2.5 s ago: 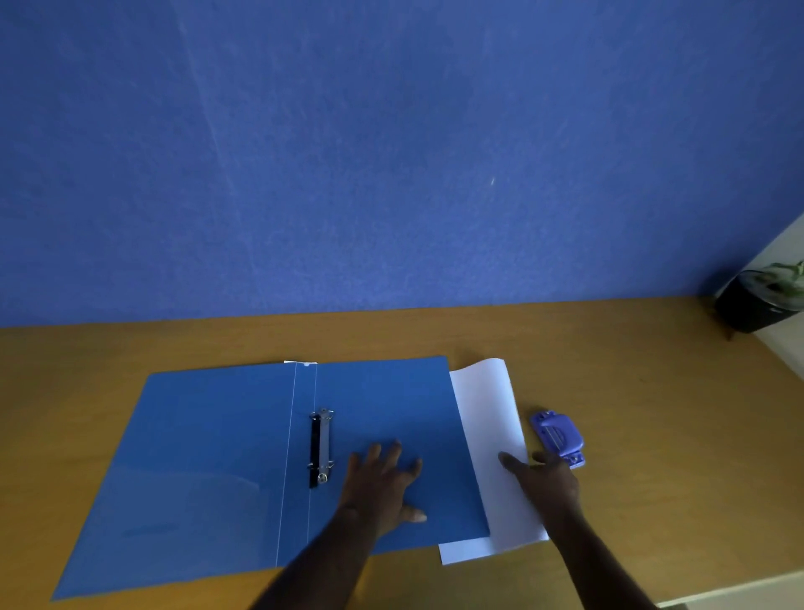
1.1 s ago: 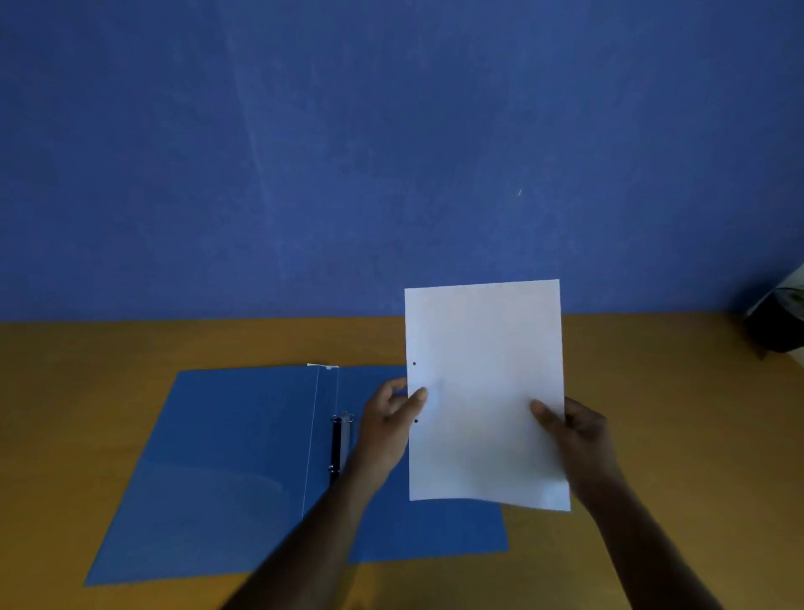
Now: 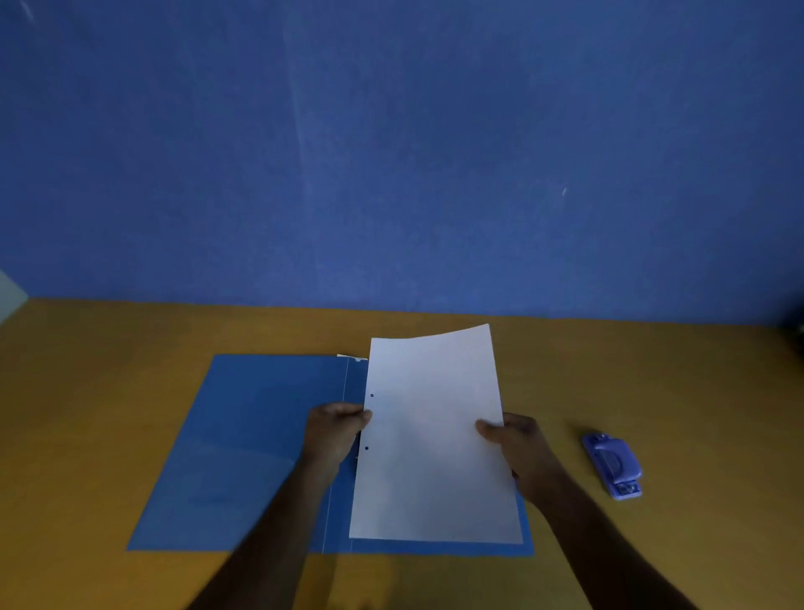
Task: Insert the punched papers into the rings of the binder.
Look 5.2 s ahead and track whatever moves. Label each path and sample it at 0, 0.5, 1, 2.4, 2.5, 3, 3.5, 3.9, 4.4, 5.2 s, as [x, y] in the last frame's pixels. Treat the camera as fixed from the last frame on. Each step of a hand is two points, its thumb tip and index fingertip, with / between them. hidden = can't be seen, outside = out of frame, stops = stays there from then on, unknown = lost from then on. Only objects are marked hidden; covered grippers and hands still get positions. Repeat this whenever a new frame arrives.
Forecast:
left hand: [371, 412]/[369, 406] [371, 424]/[369, 422] [373, 418]/[369, 417] [381, 412]/[380, 423] [380, 417]/[380, 425] [379, 454]/[370, 440] [382, 453]/[366, 446] [342, 430]/[348, 410] [363, 469]/[359, 403] [366, 467]/[365, 401]
right hand: [476, 426]/[470, 428] [475, 433]/[469, 436] [474, 424]/[467, 424] [476, 422]/[470, 422] [479, 421]/[472, 421] [481, 422]/[474, 422] [478, 445]/[490, 447] [399, 457]/[414, 409] [380, 460]/[387, 401] [373, 455]/[381, 400]

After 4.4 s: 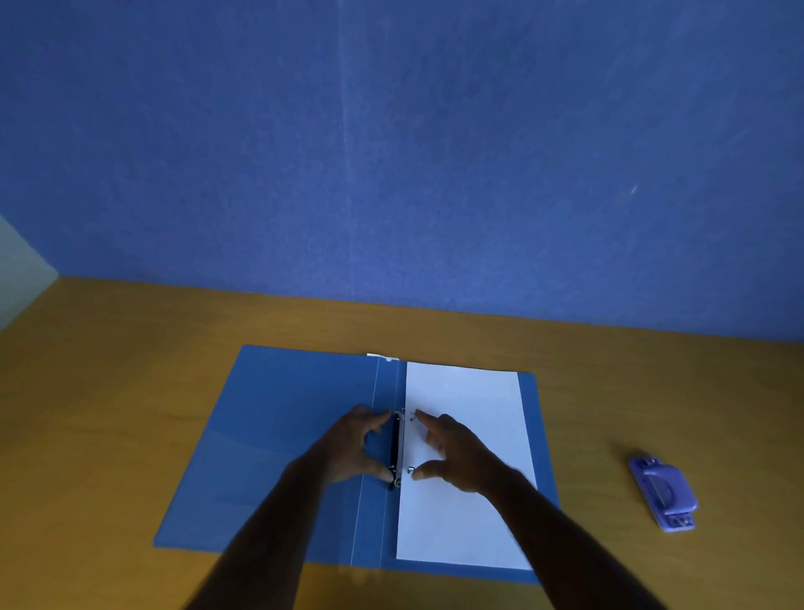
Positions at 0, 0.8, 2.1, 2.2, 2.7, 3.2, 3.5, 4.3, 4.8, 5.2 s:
black binder clamp bar: [394, 450] [394, 450] [410, 451] [410, 451] [413, 452] [411, 449] [411, 445] [412, 442] [431, 449] [431, 449]
left hand: [393, 480]/[389, 407] [397, 478]/[396, 405] [435, 438]/[405, 435] [440, 438]/[407, 435] [415, 447]/[399, 439] [410, 434]/[400, 433] [412, 437]/[398, 436] [412, 437]/[396, 436] [424, 436]/[406, 441] [490, 506]/[483, 467]
right hand: [411, 471]/[419, 408] [404, 465]/[413, 406] [402, 493]/[422, 404] [403, 494]/[420, 406] [403, 497]/[419, 409] [401, 490]/[417, 406] [401, 485]/[415, 402] [400, 488]/[422, 395] [452, 453]/[478, 414] [504, 478]/[537, 466]

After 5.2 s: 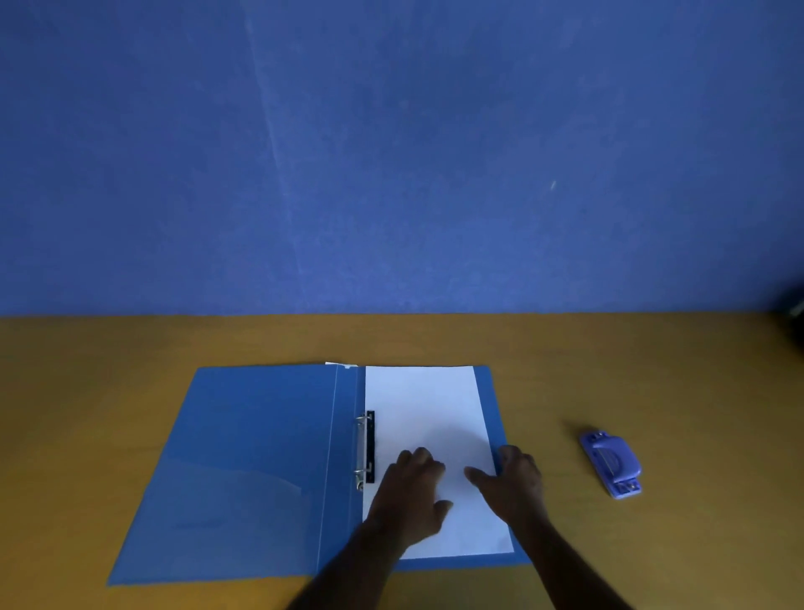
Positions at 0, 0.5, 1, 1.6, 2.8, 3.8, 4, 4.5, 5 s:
stack of white punched papers: [430, 453] [430, 456] [432, 453] [425, 463] [414, 464] [414, 463] [415, 461] [410, 463] [404, 461]
left hand: [452, 497]/[444, 460] [459, 481]/[443, 462] [463, 462]/[443, 469] [405, 435]/[406, 442] [358, 437]/[350, 430] [391, 406]/[395, 432] [387, 403]/[389, 436] [359, 430]/[359, 428] [340, 432]/[320, 396]
right hand: [464, 468]/[496, 453] [484, 468]/[495, 464] [481, 466]/[487, 471] [439, 472]/[440, 462] [480, 476]/[491, 474] [424, 453]/[439, 490] [402, 456]/[398, 454] [447, 460]/[459, 452] [453, 472]/[493, 463]

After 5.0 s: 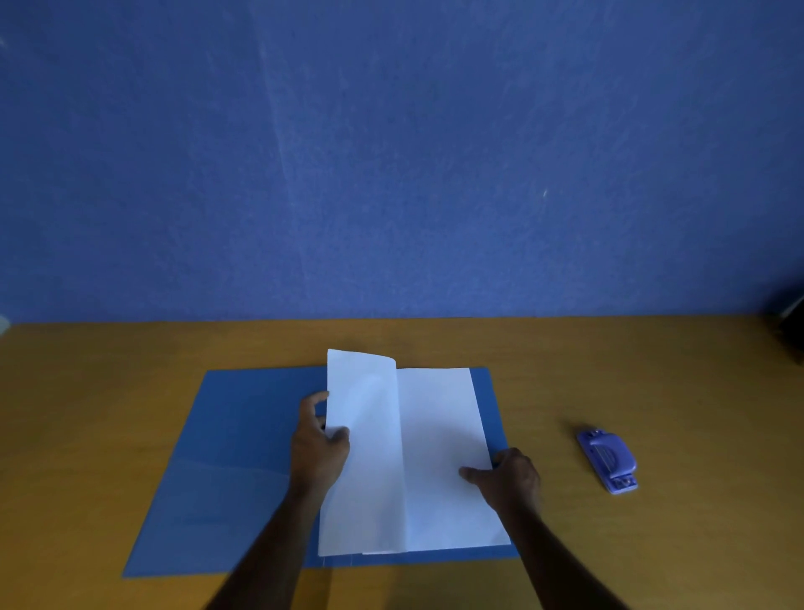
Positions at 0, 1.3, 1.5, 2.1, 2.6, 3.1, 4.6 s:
left hand: [345, 429]/[326, 395] [355, 422]/[368, 412] [363, 394]/[364, 422] [357, 426]/[343, 402] [355, 427]/[329, 390] [359, 429]/[359, 417] [408, 415]/[405, 396]
right hand: [454, 468]/[493, 460] [445, 438]/[454, 466] [397, 433]/[400, 459] [429, 448]/[444, 443] [448, 475]/[494, 450] [443, 465]/[463, 455] [414, 426]/[406, 428]

